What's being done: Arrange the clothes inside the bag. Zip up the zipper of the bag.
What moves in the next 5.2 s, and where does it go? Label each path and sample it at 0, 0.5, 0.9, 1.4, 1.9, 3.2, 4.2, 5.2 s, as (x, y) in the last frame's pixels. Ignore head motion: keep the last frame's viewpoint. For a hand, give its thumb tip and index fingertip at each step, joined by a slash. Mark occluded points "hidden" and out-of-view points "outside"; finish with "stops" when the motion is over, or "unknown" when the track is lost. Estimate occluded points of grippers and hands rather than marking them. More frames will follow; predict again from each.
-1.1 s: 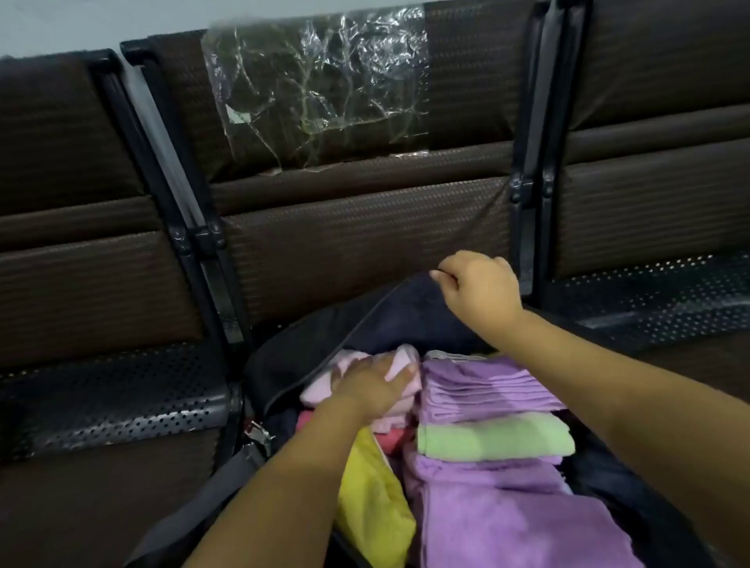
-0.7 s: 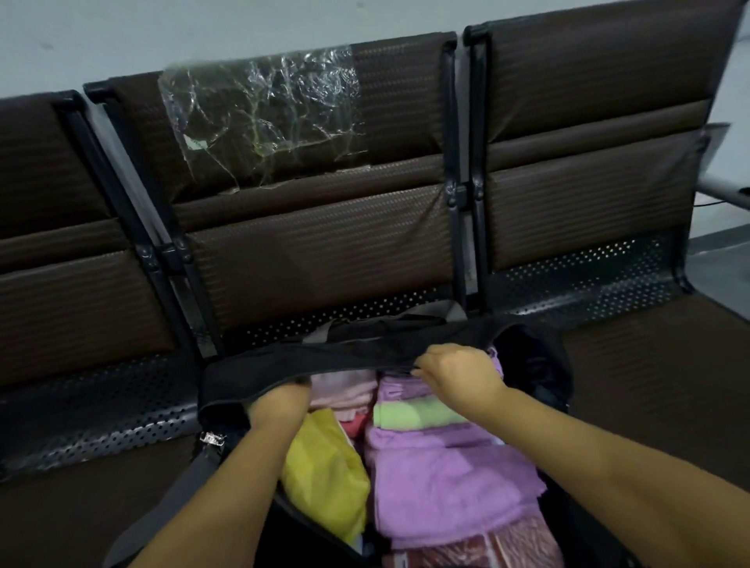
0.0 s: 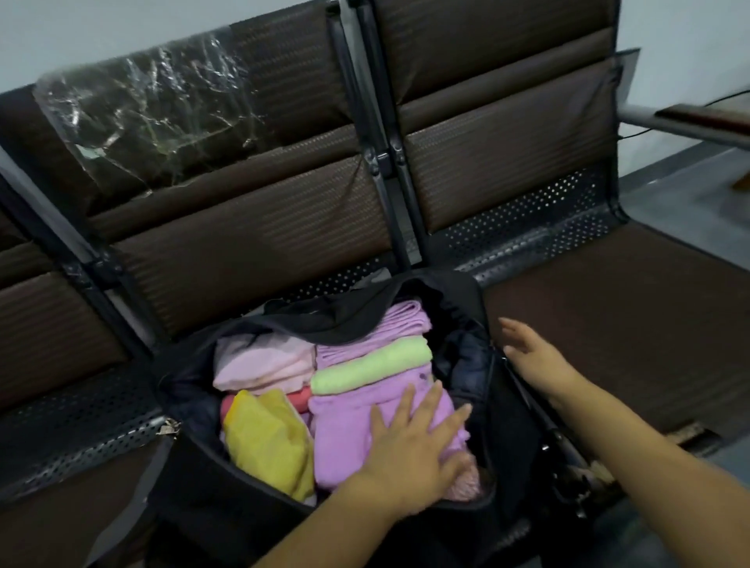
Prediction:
black duffel bag: (340, 427) (355, 429) (355, 425) (360, 434) (368, 412) (363, 428) (342, 455) (323, 444)
left hand: (474, 449)/(472, 409) (497, 539)/(477, 498) (426, 400)/(424, 408) (472, 366)/(466, 350) (501, 352)/(490, 341) (387, 376)/(382, 374) (358, 374)/(350, 378) (82, 479)/(49, 503)
right hand: (504, 351)/(497, 326) (500, 341)/(499, 351) (516, 318)/(517, 337) (499, 329)/(513, 351) (505, 343)/(496, 351) (529, 325)/(529, 331) (393, 365)/(377, 355) (134, 452)/(133, 446)

